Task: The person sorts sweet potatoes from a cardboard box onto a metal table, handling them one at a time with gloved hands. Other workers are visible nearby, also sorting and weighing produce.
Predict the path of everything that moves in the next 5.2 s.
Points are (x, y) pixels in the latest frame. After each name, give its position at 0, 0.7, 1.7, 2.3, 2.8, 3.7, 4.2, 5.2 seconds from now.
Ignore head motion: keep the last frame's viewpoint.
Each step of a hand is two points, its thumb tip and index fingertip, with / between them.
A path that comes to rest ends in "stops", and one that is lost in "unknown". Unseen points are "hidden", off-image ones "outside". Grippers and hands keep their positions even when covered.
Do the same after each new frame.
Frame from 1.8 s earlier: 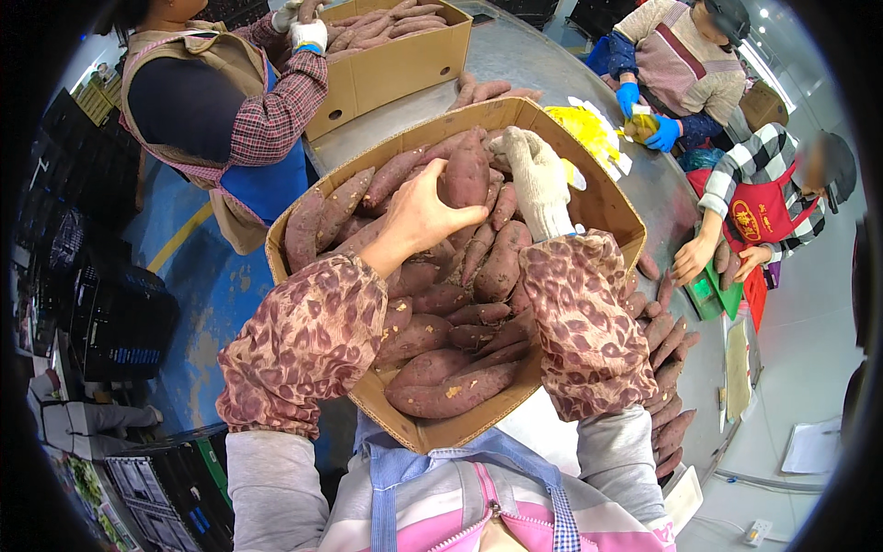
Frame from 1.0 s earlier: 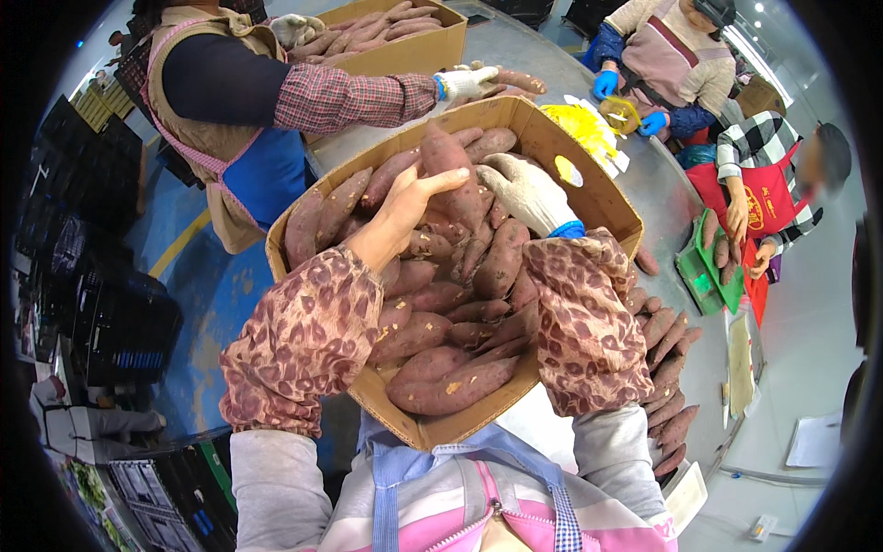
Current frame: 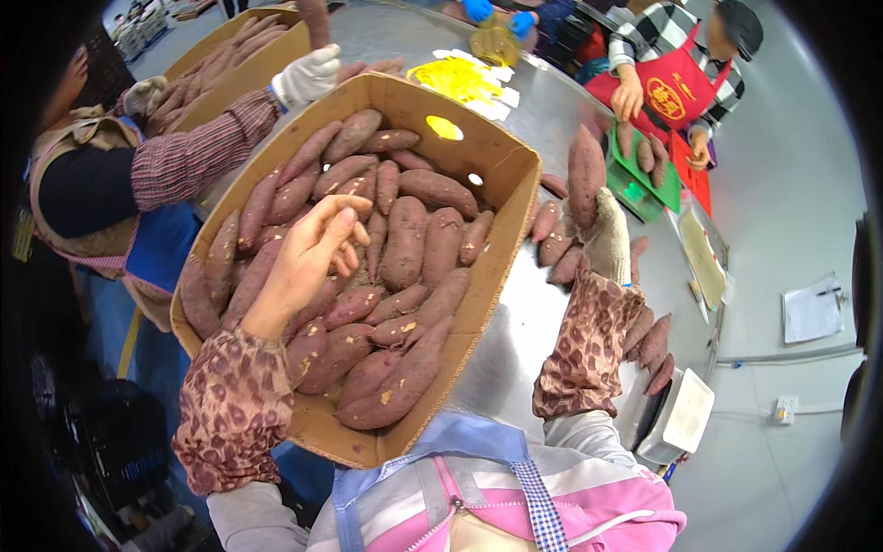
tapered reddish sweet potato: (585, 175) (568, 219) hidden hidden hidden hidden hidden hidden
large thick sweet potato: (404, 241) (404, 241) (401, 262) (407, 255) (408, 253) (340, 170) (349, 211) (337, 246)
left hand: (346, 209)/(366, 208) (374, 255)/(380, 245) (353, 200)/(356, 193) (360, 209)/(362, 200) (355, 214)/(355, 208) (367, 226)/(320, 157) (370, 254)/(338, 184) (338, 259)/(360, 211)
right hand: (593, 195)/(569, 192) (572, 212)/(578, 234) (379, 202)/(389, 181) (375, 205)/(385, 181) (376, 206)/(384, 179) (337, 195)/(356, 122) (347, 140)/(327, 152) (337, 140)/(321, 131)

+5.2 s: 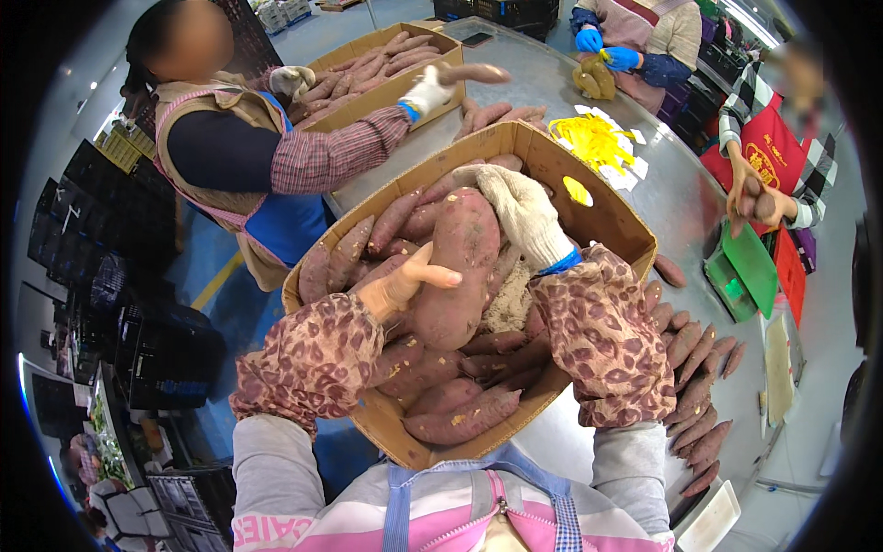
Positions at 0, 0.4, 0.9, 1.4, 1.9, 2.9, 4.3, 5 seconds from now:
large thick sweet potato: (458, 266) (450, 248) (469, 222) (456, 224) (443, 216) (447, 208) (448, 223) (449, 226)
left hand: (456, 276)/(484, 244) (446, 219)/(462, 223) (428, 198)/(459, 210) (433, 202)/(446, 205) (443, 206)/(427, 203) (456, 223)/(424, 165) (426, 201)/(436, 176) (428, 209)/(439, 173)
right hand: (479, 177)/(465, 166) (479, 186)/(480, 173) (468, 217)/(464, 197) (466, 224)/(466, 190) (448, 269)/(468, 199) (458, 252)/(469, 180) (448, 275)/(454, 202) (450, 281)/(454, 209)

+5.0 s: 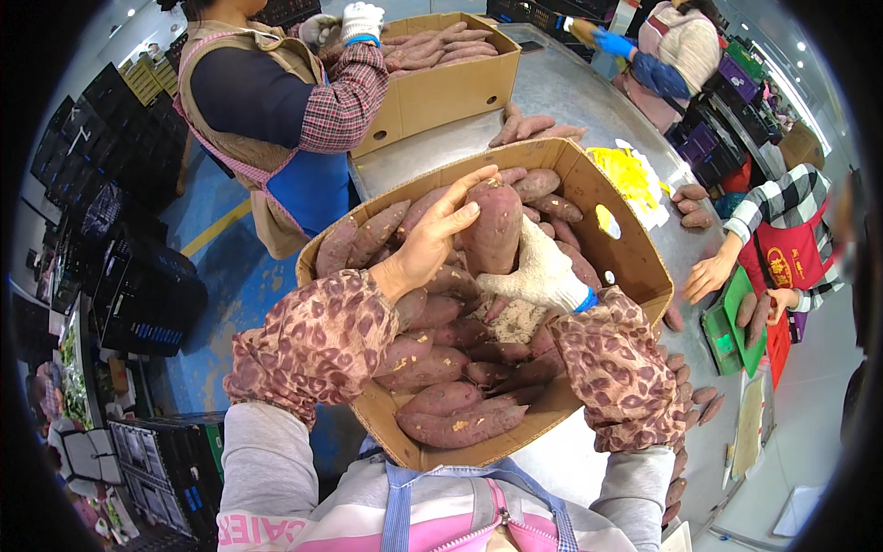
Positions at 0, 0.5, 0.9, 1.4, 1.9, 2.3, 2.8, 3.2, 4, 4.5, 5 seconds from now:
large thick sweet potato: (491, 226) (484, 231) (483, 230) (452, 213) (441, 213) (451, 218) (451, 218) (446, 217) (477, 217) (524, 204) (499, 213)
left hand: (479, 205)/(493, 170) (488, 215)/(497, 178) (474, 217)/(480, 168) (446, 200)/(448, 164) (439, 206)/(439, 175) (446, 226)/(447, 177) (445, 228)/(445, 178) (437, 198)/(445, 177) (441, 192)/(458, 175) (501, 251)/(486, 237) (479, 200)/(487, 207)
right hand: (479, 282)/(494, 209) (476, 284)/(491, 211) (470, 283)/(481, 207) (455, 280)/(463, 223) (456, 266)/(466, 232) (465, 278)/(477, 226) (465, 276)/(476, 223) (461, 274)/(468, 223) (475, 255)/(475, 225) (537, 188)/(512, 191) (502, 206)/(499, 209)

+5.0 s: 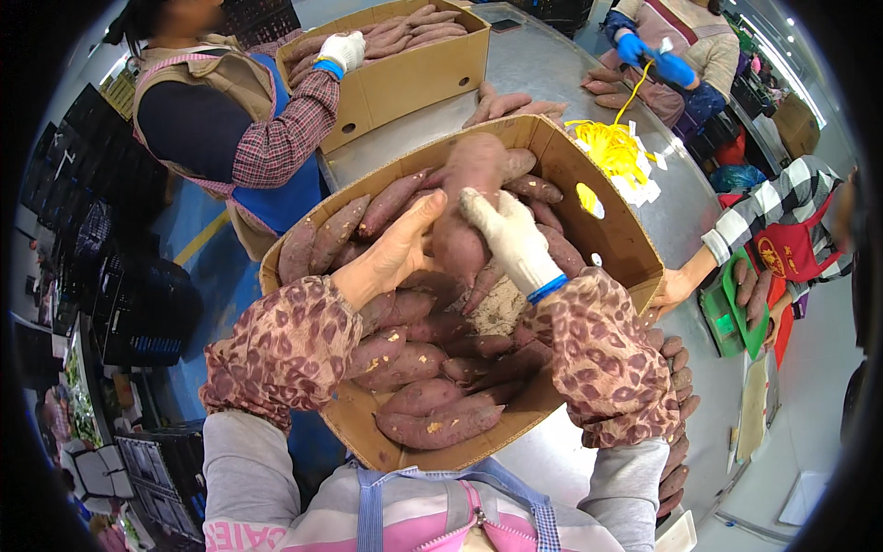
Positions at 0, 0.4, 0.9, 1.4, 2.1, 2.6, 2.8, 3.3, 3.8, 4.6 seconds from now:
large thick sweet potato: (468, 204) (431, 208) (415, 196) (407, 183) (466, 207) (435, 209) (455, 213) (705, 250) (676, 308) hidden
left hand: (439, 195)/(456, 198) (417, 176)/(444, 189) (396, 168)/(435, 185) (395, 171)/(422, 173) (454, 242)/(448, 177) (441, 203)/(444, 184) (422, 183)/(456, 189) (436, 200)/(461, 229) (451, 234)/(459, 241) (455, 238)/(461, 224)
right hand: (469, 196)/(470, 198) (452, 220)/(473, 198) (507, 192)/(523, 168) (456, 262)/(458, 285) (490, 203)/(496, 157) (428, 251)/(453, 186) (438, 238)/(451, 200) (721, 263)/(692, 243) (679, 293)/(675, 305) (590, 200)/(609, 186)

